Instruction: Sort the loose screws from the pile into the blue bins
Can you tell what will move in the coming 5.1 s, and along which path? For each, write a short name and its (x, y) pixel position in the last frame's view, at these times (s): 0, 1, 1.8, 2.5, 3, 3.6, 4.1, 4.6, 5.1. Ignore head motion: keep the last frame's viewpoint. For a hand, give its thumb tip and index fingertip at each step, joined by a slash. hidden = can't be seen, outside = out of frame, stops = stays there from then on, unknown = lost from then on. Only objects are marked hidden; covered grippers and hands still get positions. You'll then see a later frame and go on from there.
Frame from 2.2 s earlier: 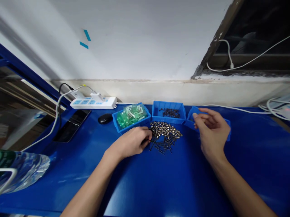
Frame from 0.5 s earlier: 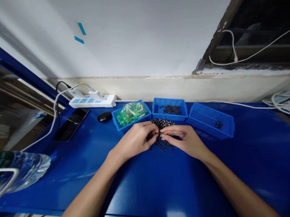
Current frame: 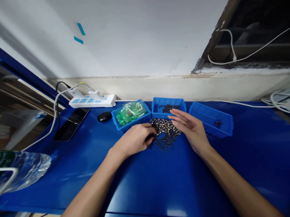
left hand: (151, 136)/(157, 137) (151, 139)/(153, 137) (157, 133)/(158, 135) (147, 140)/(153, 141) (158, 130)/(159, 132) (153, 145)/(155, 141) (153, 136)/(154, 141) (158, 137)/(158, 137) (151, 142)/(154, 145)
right hand: (172, 122)/(171, 110) (166, 127)/(164, 118) (162, 137)/(158, 133) (170, 124)/(170, 111) (164, 131)/(162, 125) (168, 124)/(167, 110) (168, 124)/(166, 117) (162, 135)/(160, 134) (170, 124)/(167, 117)

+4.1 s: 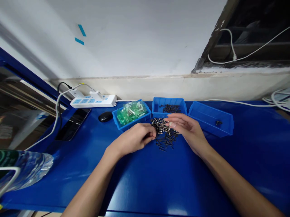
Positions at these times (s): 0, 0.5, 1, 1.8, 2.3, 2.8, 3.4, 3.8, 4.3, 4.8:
left hand: (153, 136)/(154, 141) (159, 136)/(159, 137) (151, 141)/(155, 145) (152, 141)/(155, 144) (156, 133)/(158, 136) (157, 141)/(159, 137) (155, 133)/(158, 135) (157, 133)/(159, 132) (156, 143)/(158, 144) (153, 138)/(155, 142)
right hand: (169, 124)/(167, 117) (162, 134)/(161, 133) (170, 124)/(168, 116) (169, 127)/(167, 122) (164, 135)/(160, 134) (166, 130)/(163, 127) (168, 127)/(165, 122) (162, 138)/(159, 134) (167, 132)/(162, 128) (170, 158)/(161, 160)

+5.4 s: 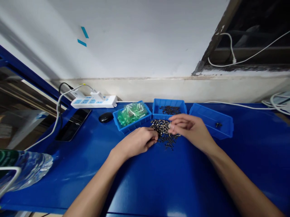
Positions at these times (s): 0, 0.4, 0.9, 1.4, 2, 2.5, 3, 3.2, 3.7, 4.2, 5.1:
left hand: (154, 139)/(156, 145) (159, 134)/(159, 136) (158, 142)/(160, 140) (158, 139)/(160, 141) (160, 138)/(160, 143) (160, 134)/(161, 135) (159, 142)/(160, 143) (158, 139)/(159, 143) (162, 134)/(163, 137) (157, 136)/(159, 139) (159, 133)/(160, 133)
right hand: (169, 127)/(168, 122) (166, 133)/(162, 130) (171, 125)/(170, 114) (173, 124)/(173, 113) (173, 124)/(172, 114) (165, 136)/(162, 131) (172, 124)/(174, 107) (172, 124)/(172, 112) (164, 136)/(163, 134) (167, 132)/(169, 134) (165, 133)/(163, 131)

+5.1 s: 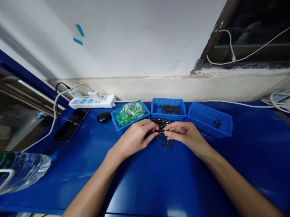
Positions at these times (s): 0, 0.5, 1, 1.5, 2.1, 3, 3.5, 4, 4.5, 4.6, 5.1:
left hand: (157, 132)/(158, 132) (159, 137)/(158, 141) (161, 136)/(160, 140) (160, 139)/(160, 140) (161, 133)/(162, 135) (162, 134)/(160, 137) (160, 135)/(161, 137) (159, 140)/(158, 143) (159, 134)/(160, 135) (161, 138)/(160, 139) (165, 148)/(167, 148)
right hand: (163, 133)/(162, 131) (171, 123)/(171, 111) (171, 125)/(170, 115) (170, 127)/(168, 119) (164, 134)/(162, 132) (171, 124)/(168, 119) (162, 138)/(161, 135) (171, 124)/(169, 114) (163, 137)/(159, 135) (165, 133)/(162, 132) (173, 122)/(173, 109)

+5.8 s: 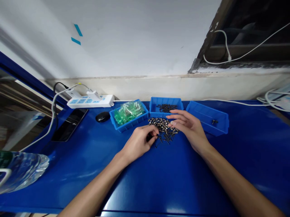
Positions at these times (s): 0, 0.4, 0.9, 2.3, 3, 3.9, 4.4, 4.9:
left hand: (155, 136)/(158, 137) (155, 131)/(158, 130) (160, 132)/(159, 132) (158, 133)/(158, 134) (150, 136)/(155, 139) (157, 143)/(162, 143) (154, 131)/(157, 132) (158, 134)/(157, 134)
right hand: (171, 122)/(169, 112) (163, 132)/(159, 131) (162, 134)/(159, 132) (161, 134)/(159, 133) (168, 124)/(167, 113) (171, 120)/(169, 111) (165, 127)/(162, 123) (162, 133)/(160, 131)

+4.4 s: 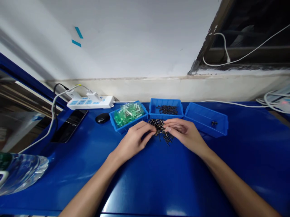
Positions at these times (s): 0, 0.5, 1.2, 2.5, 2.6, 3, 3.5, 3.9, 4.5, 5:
left hand: (154, 132)/(157, 133) (158, 135)/(157, 136) (157, 139)/(159, 141) (145, 151)/(157, 146) (144, 152)/(154, 148) (146, 150)/(153, 149) (153, 136)/(153, 135) (153, 137)/(156, 137) (154, 132)/(156, 131) (162, 139)/(160, 139)
right hand: (165, 128)/(162, 124) (162, 134)/(159, 132) (170, 122)/(170, 113) (167, 128)/(165, 121) (168, 129)/(165, 121) (167, 128)/(165, 121) (159, 139)/(155, 137) (169, 124)/(169, 110) (163, 132)/(160, 126) (163, 128)/(164, 126)

